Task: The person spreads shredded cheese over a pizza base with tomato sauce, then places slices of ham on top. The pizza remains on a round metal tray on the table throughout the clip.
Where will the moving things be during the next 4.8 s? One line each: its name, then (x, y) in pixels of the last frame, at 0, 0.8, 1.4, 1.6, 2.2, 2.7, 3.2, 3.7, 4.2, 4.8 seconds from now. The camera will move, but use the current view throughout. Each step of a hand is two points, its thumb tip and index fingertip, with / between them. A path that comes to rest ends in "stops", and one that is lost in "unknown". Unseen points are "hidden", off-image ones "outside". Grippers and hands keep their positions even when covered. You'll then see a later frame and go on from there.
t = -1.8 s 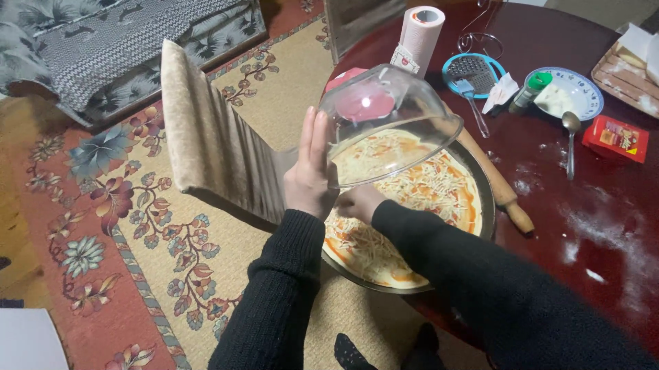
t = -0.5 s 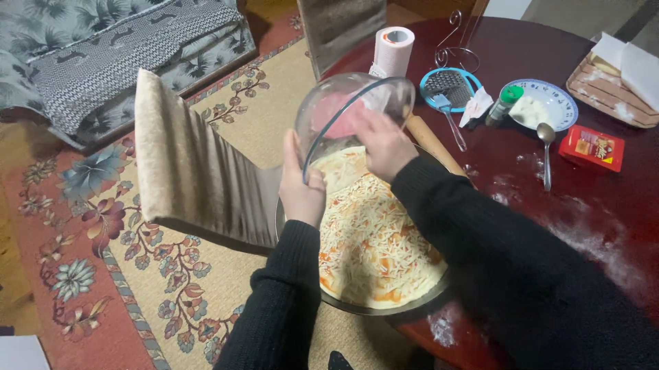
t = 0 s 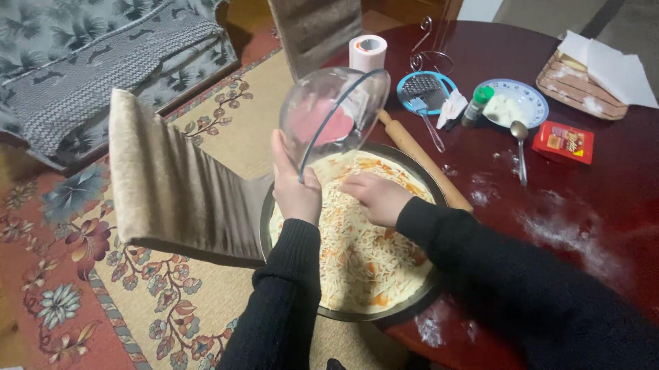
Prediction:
clear glass bowl: (332, 118) (377, 150) (486, 180) (491, 174) (497, 167) (503, 167) stops
pink ham slice: hidden hidden hidden hidden hidden hidden hidden (320, 122) (318, 119) (335, 159)
left hand: (302, 169)/(274, 127) (358, 193)/(331, 166) (451, 207)/(435, 200) (462, 200)/(454, 190) (474, 183)/(460, 182) (388, 172)/(388, 170) (297, 160)/(301, 159) (279, 159)/(286, 160) (281, 159)/(287, 159) (333, 161)/(332, 157)
right hand: (357, 199)/(338, 190) (424, 195)/(413, 194) (527, 190)/(525, 182) (525, 184)/(523, 178) (528, 178)/(526, 175) (459, 160)/(456, 147) (344, 146)/(344, 143) (313, 116)/(310, 106) (316, 108)/(318, 106) (338, 155)/(334, 149)

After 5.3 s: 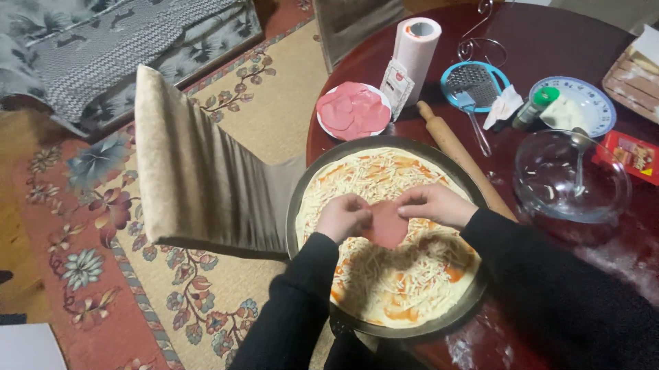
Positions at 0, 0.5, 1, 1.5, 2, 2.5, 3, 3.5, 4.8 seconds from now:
pink ham slice: (385, 223) (359, 193) (346, 180) (412, 173) (403, 190) (393, 191) (384, 195) (349, 183) (347, 190)
left hand: (376, 217)/(374, 212) (358, 182)/(353, 183) (351, 159)/(349, 161) (330, 157)/(328, 163) (349, 193)/(353, 190) (378, 170)/(376, 170) (381, 191)/(379, 191) (348, 173)/(345, 176) (331, 226)/(331, 219)
right hand: (400, 213)/(394, 207) (358, 176)/(355, 173) (351, 169)/(347, 165) (412, 165)/(411, 161) (407, 182)/(405, 177) (393, 186)/(391, 179) (384, 184)/(383, 178) (432, 168)/(432, 163) (380, 142)/(378, 136)

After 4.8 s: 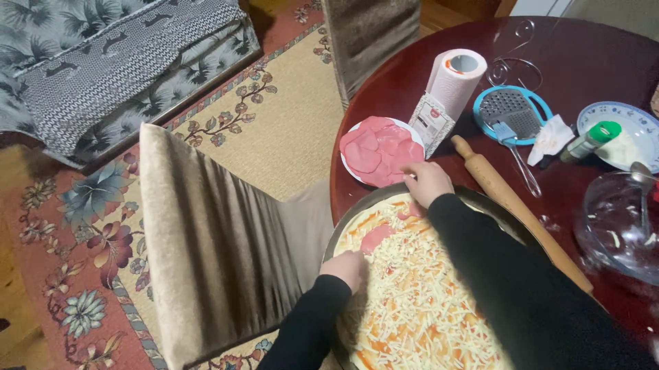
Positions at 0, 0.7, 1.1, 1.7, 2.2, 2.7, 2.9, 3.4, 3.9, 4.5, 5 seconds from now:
pink ham slice: hidden (364, 152) (366, 148) (399, 207) (442, 251) (415, 264) (393, 262) (366, 299) (355, 314) (404, 298) (403, 265)
left hand: (359, 277)/(357, 267) (360, 251)/(356, 257) (360, 242)/(358, 248) (397, 184)/(380, 165) (438, 218)/(428, 215) (384, 232)/(380, 232) (369, 238)/(364, 239) (351, 264)/(350, 265) (334, 280)/(332, 278) (386, 273)/(378, 268) (387, 263)/(381, 264)
right hand: (406, 178)/(403, 171) (343, 166)/(359, 168) (360, 154)/(361, 164) (403, 178)/(400, 169) (438, 230)/(431, 215) (519, 263)/(510, 250) (532, 257)/(525, 242) (474, 289)/(466, 273) (385, 357)/(377, 328) (411, 277)/(409, 268) (404, 237)/(400, 230)

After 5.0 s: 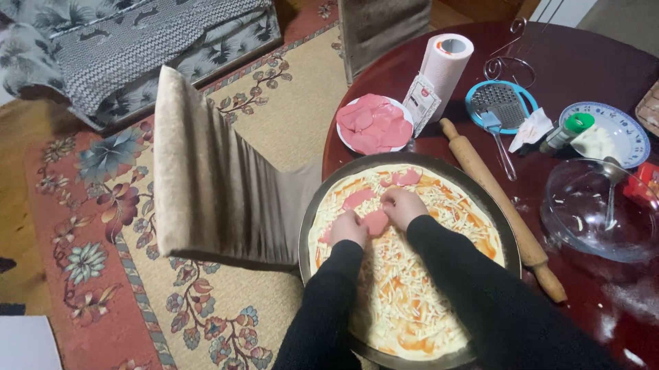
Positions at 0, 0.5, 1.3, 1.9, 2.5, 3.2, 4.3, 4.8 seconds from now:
pink ham slice: hidden hidden (367, 143) (402, 196) (382, 218) (440, 234) (406, 223) (384, 236)
left hand: (365, 226)/(359, 227) (356, 197)/(352, 202) (354, 160)/(349, 125) (413, 192)/(408, 188) (384, 194)/(382, 199) (433, 224)/(428, 213) (400, 214)/(394, 208) (380, 227)/(380, 222)
right hand: (384, 207)/(381, 201) (393, 163)/(394, 160) (374, 145)/(369, 141) (410, 201)/(400, 182) (497, 200)/(492, 195) (457, 221)/(446, 209) (413, 218)/(404, 212) (457, 219)/(459, 211)

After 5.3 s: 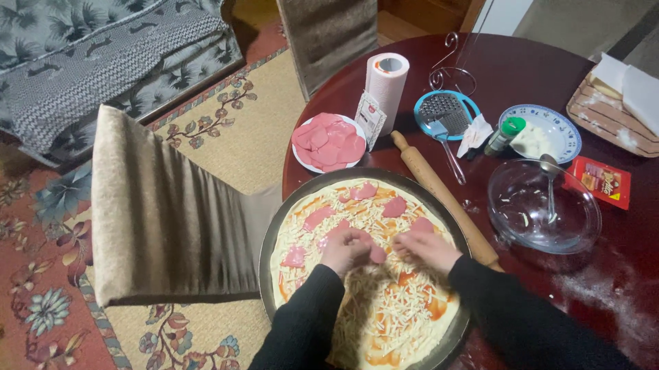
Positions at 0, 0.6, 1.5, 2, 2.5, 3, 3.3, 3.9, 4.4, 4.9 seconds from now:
pink ham slice: (376, 253) (373, 225) (370, 237) stops
pink ham slice: hidden hidden (357, 155) (357, 155) (347, 147) (357, 210) (366, 227) (333, 232) (374, 253) (378, 250)
left hand: (371, 244)/(370, 238) (339, 234)/(339, 231) (310, 205)/(311, 206) (311, 203)/(312, 204) (312, 181)/(302, 175) (355, 190)/(353, 187) (365, 203)/(362, 196) (330, 214)/(326, 213) (387, 243)/(385, 245) (391, 232)/(389, 238)
right hand: (399, 237)/(392, 242) (373, 230)/(373, 229) (362, 152)/(374, 150) (362, 148)/(370, 148) (342, 147)/(340, 133) (348, 189)/(346, 192) (360, 220)/(358, 208) (418, 231)/(418, 226) (428, 260)/(426, 242) (386, 272)/(381, 260)

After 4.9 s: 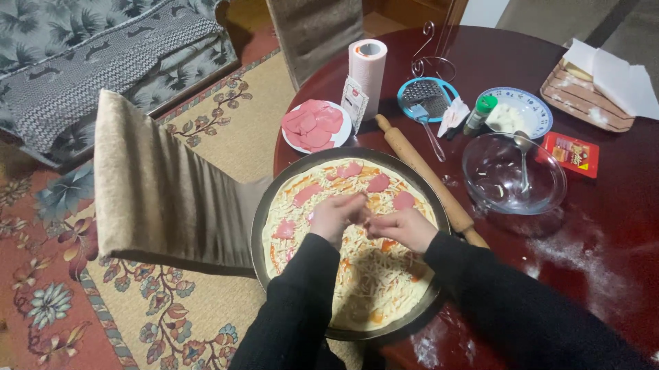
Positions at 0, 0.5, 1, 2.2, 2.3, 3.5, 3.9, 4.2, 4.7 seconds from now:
pink ham slice: (359, 213) (338, 224) (353, 226) (343, 245) stops
pink ham slice: hidden hidden hidden (321, 138) (321, 138) (318, 123) (309, 144) (328, 163) (373, 184)
left hand: (370, 195)/(369, 202) (342, 219)/(341, 214) (354, 235)/(354, 222) (303, 200)/(305, 197) (299, 187)/(300, 185) (294, 165)/(297, 165) (291, 126)/(307, 133) (324, 168)/(319, 157) (333, 194)/(328, 185)
right hand: (368, 236)/(364, 226) (383, 244)/(377, 231) (355, 232)/(349, 216) (327, 150)/(329, 148) (318, 143)/(319, 141) (308, 117)/(310, 118) (316, 127)/(314, 126) (320, 159)/(327, 151) (371, 168)/(371, 163)

